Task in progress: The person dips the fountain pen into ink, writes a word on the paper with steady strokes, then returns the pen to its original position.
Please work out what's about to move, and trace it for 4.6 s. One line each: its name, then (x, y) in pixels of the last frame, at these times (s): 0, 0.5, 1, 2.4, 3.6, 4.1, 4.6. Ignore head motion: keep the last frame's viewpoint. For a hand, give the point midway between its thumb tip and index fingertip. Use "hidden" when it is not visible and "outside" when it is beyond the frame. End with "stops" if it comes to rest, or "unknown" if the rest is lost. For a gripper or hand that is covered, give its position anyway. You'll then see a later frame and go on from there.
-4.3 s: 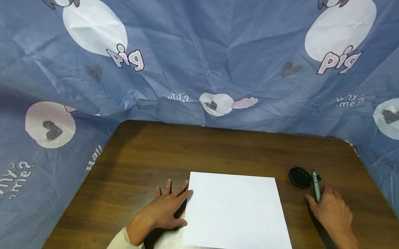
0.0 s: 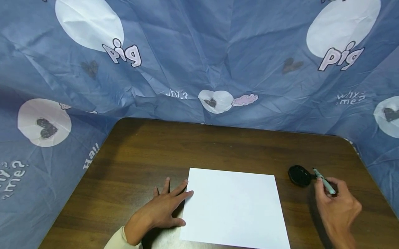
light green fountain pen: (324, 181) (324, 183) (324, 184) (323, 191) (313, 185) stops
right hand: (318, 177) (316, 176) (312, 177) (308, 176) (294, 175) stops

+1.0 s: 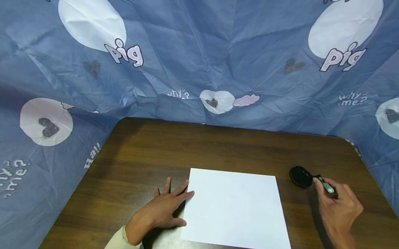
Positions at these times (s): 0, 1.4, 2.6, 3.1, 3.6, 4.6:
light green fountain pen: (325, 185) (325, 192) (314, 186) (314, 186) (313, 186) (305, 184)
right hand: (313, 178) (309, 177) (296, 176) (295, 177) (296, 176) (288, 171)

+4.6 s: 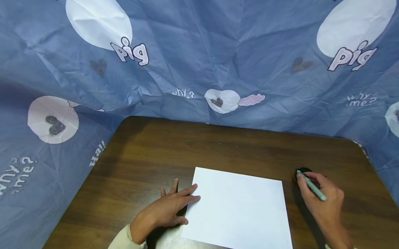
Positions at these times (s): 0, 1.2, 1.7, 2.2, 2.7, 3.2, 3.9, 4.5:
light green fountain pen: (312, 185) (247, 186) (234, 189) (225, 191) stops
right hand: (294, 172) (234, 177) (222, 183) (213, 185) stops

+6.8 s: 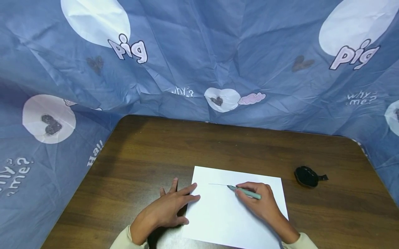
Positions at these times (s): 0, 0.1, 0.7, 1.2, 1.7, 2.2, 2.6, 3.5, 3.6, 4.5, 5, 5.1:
light green fountain pen: (245, 192) (246, 191) (252, 193) (258, 194) (265, 196) (276, 198) (279, 199) (279, 200) (279, 200) (274, 194) (254, 190) (252, 188)
right hand: (232, 185) (233, 185) (238, 187) (244, 188) (251, 188) (260, 190) (264, 191) (263, 191) (263, 191) (258, 185) (241, 183) (239, 182)

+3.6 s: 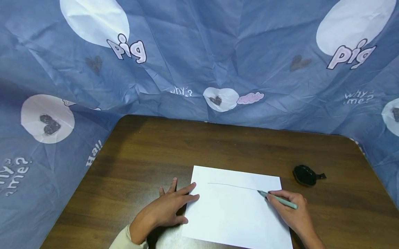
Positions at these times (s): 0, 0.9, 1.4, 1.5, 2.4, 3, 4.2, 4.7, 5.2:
light green fountain pen: (278, 199) (273, 193) (253, 189) (251, 187) (249, 187) (249, 187) (249, 186) (249, 187) (248, 192)
right hand: (262, 190) (257, 184) (240, 183) (238, 181) (236, 181) (236, 181) (236, 180) (236, 181) (235, 186)

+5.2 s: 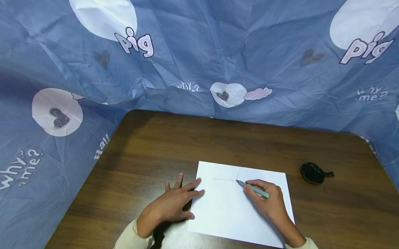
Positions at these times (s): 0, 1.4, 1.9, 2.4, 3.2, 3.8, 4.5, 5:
light green fountain pen: (254, 189) (232, 214) (233, 212) (253, 192) (252, 193) (252, 194) (262, 206) (276, 219)
right hand: (240, 182) (219, 205) (220, 203) (240, 184) (239, 185) (239, 186) (248, 195) (260, 206)

